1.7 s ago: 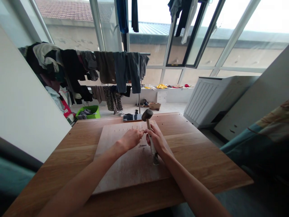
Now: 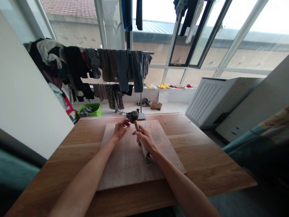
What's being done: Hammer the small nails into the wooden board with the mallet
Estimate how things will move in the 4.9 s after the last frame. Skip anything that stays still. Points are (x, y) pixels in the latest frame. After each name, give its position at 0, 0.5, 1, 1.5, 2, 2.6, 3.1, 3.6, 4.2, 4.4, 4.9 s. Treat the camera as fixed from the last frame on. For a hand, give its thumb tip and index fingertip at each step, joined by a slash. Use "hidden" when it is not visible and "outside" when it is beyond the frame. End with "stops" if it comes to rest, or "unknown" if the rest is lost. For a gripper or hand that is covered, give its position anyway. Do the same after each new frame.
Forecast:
black-headed mallet with wooden handle: (140, 136) (140, 136) (140, 137) (152, 131) (152, 131) (151, 132) (142, 135) (140, 137) (150, 131) stops
small metal nail: (147, 149) (147, 149) (147, 149) (147, 149) (147, 149) (131, 123) (130, 125) (129, 126) (127, 128) stops
left hand: (130, 125)/(130, 122) (130, 126)/(131, 122) (130, 126)/(130, 121) (135, 129)/(136, 127) (144, 142)/(147, 143) (132, 126)/(133, 122) (131, 126)/(131, 125) (131, 126)/(130, 124) (134, 127)/(135, 123) (143, 143)/(144, 145) (142, 144)/(144, 146)
right hand: (135, 132)/(134, 128) (136, 133)/(134, 128) (135, 134)/(133, 131) (149, 124)/(149, 125) (150, 124)/(151, 125) (148, 125)/(147, 124) (137, 133)/(135, 127) (136, 135)/(132, 129) (148, 125)/(147, 125) (152, 124)/(152, 125) (150, 125)/(151, 126)

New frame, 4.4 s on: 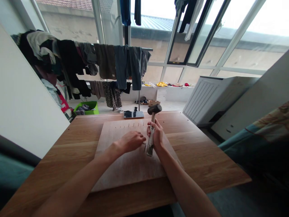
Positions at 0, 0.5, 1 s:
small metal nail: (143, 143) (145, 142) (132, 126)
left hand: (141, 142)/(142, 144) (141, 142)/(143, 144) (131, 128)/(133, 128)

